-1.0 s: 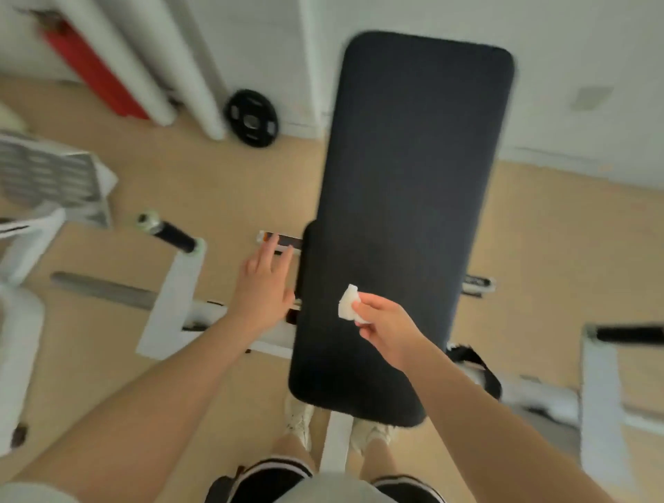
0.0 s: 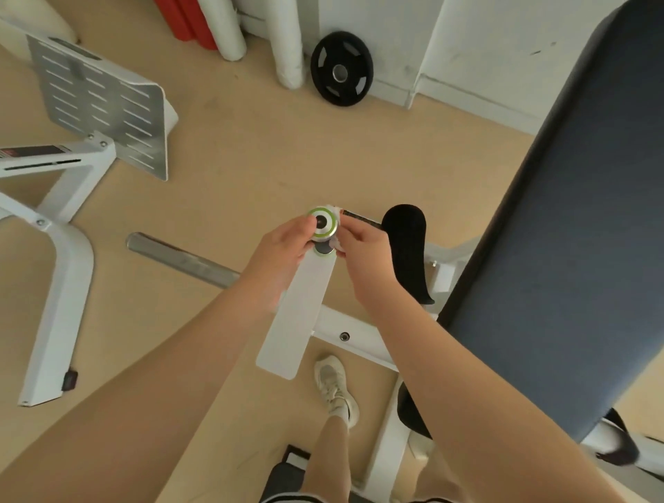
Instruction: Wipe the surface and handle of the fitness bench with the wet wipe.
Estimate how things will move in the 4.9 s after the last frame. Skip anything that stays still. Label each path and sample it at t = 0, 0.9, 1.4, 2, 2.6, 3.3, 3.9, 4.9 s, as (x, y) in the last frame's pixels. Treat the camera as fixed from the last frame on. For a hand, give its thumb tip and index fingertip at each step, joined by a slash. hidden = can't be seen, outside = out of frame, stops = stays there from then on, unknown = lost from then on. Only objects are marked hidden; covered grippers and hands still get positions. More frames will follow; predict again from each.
white wet wipe: (335, 241) (312, 233) (297, 228) (318, 256) (403, 244) outside outside hidden
left hand: (318, 220)/(332, 223) (286, 207)/(309, 219) (278, 227)/(287, 227) (293, 221)/(322, 226) (370, 190)/(389, 177) outside outside outside
right hand: (338, 236)/(324, 232) (334, 216)/(319, 219) (300, 207)/(279, 215) (308, 255)/(311, 253) (410, 243)/(408, 233) outside outside outside

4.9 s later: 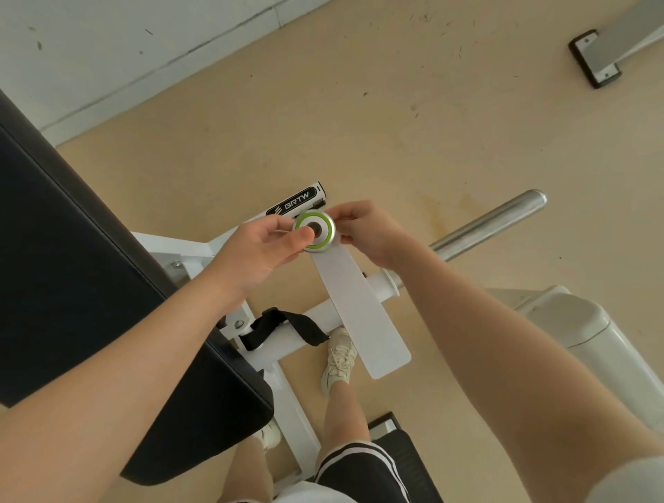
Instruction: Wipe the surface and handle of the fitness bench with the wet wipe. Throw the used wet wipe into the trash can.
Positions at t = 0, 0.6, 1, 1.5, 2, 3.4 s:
white wet wipe: hidden (313, 259) (277, 262) (282, 233) (288, 200) (595, 408)
left hand: (318, 229)/(314, 232) (310, 234)/(315, 233) (248, 266)/(254, 254) (264, 225)/(284, 226) (243, 206)/(263, 199) (580, 376)/(574, 369)
right hand: (335, 230)/(313, 227) (314, 266)/(314, 253) (290, 269)/(284, 263) (309, 219)/(289, 222) (308, 202)/(282, 191) (598, 413)/(597, 409)

